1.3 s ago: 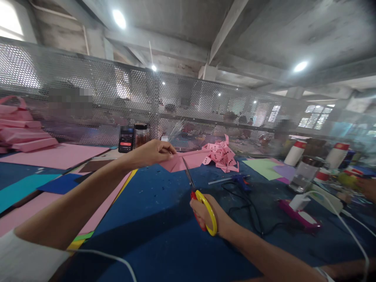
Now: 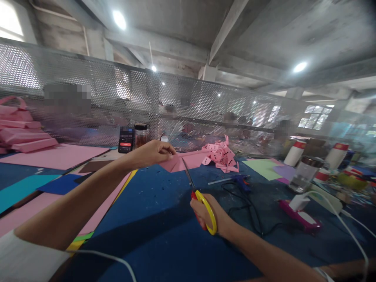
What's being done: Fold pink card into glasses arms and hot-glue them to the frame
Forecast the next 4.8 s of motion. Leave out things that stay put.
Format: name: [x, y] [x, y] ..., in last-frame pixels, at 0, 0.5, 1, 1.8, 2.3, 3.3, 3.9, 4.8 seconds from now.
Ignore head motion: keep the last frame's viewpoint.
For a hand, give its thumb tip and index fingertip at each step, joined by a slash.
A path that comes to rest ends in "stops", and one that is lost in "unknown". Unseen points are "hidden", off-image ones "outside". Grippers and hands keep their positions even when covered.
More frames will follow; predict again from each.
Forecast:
red and yellow scissors: [195, 194] [194, 194] [191, 203] [95, 206] stops
folded pink card piece: [183, 161] [182, 160] [167, 151] [152, 162] [166, 193] [172, 226] [176, 214] [176, 195]
left hand: [173, 159]/[176, 157] [172, 158]/[174, 156] [154, 150]/[155, 149] [136, 163]/[140, 161] [154, 192]/[155, 192] [160, 219]/[163, 218] [165, 230]/[171, 229] [168, 209]/[177, 205]
right hand: [192, 205]/[195, 213] [189, 207]/[193, 212] [189, 216]/[191, 220] [91, 215]/[108, 200] [174, 226]/[174, 221] [177, 237]/[180, 236] [182, 222]/[185, 225] [182, 202]/[182, 206]

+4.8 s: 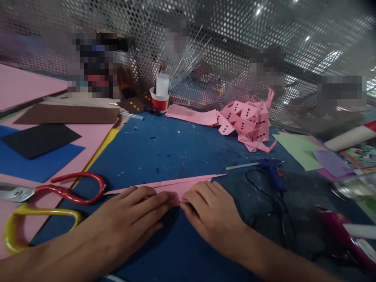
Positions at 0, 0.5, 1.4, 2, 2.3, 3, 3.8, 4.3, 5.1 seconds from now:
right hand: [184, 203]/[184, 204] [184, 199]/[184, 203] [188, 196]/[187, 201] [188, 196]/[187, 201] [190, 195]/[188, 200] [190, 196]/[188, 201] [189, 196]/[190, 202] [191, 196]/[190, 202] [193, 197]/[182, 198]

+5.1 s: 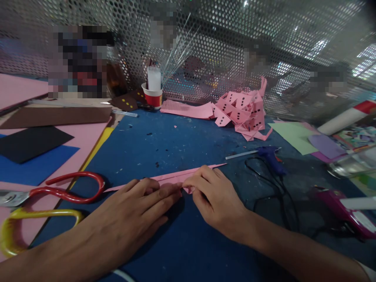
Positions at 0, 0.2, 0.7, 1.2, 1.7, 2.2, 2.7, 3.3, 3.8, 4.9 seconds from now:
right hand: [195, 186]/[184, 189] [195, 188]/[184, 191] [195, 187]/[184, 190] [194, 189]/[183, 189] [193, 190]/[183, 189] [191, 189]/[185, 190] [193, 190]/[187, 193] [196, 191]/[189, 195] [195, 195]/[184, 191] [201, 195]/[189, 195]

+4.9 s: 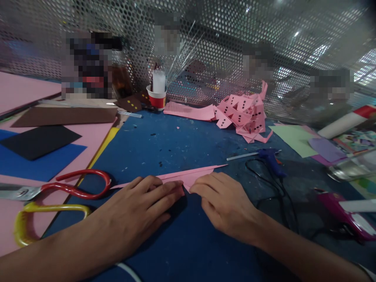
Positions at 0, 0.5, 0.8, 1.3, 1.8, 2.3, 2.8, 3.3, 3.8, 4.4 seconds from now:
left hand: [169, 212]/[184, 194] [170, 210]/[183, 194] [169, 210]/[182, 196] [165, 209]/[181, 195] [155, 202]/[182, 195] [164, 199]/[181, 193] [175, 194]/[177, 194] [171, 195]/[175, 196] [172, 193]/[179, 190] [170, 197]/[180, 192]
right hand: [203, 194]/[191, 194] [199, 194]/[184, 189] [198, 190]/[182, 186] [199, 191]/[187, 192] [203, 181]/[190, 171] [207, 177]/[198, 176] [200, 184]/[190, 182] [197, 190]/[190, 188] [195, 191]/[186, 188] [195, 192]/[185, 189]

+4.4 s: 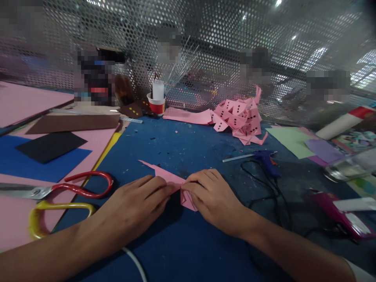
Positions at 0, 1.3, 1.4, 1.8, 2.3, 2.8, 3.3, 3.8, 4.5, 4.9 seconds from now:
left hand: [167, 197]/[177, 191] [162, 205]/[172, 197] [161, 206]/[172, 198] [159, 212]/[168, 205] [154, 200]/[171, 195] [156, 200]/[174, 194] [155, 201]/[173, 195] [156, 206]/[175, 198] stops

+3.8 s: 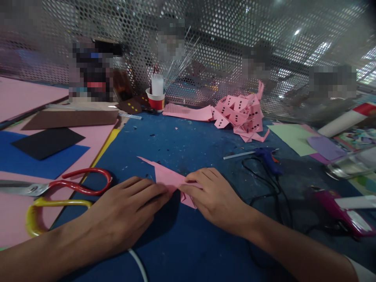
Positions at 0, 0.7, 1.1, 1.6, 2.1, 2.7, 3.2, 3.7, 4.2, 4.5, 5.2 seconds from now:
right hand: [191, 191]/[180, 189] [191, 191]/[180, 189] [191, 191]/[180, 190] [192, 191]/[180, 189] [192, 191]/[180, 190] [191, 191]/[180, 190] [188, 195]/[174, 191] [188, 194]/[177, 191] [184, 189]/[179, 190] [179, 184]/[179, 185] [176, 187]/[178, 182]

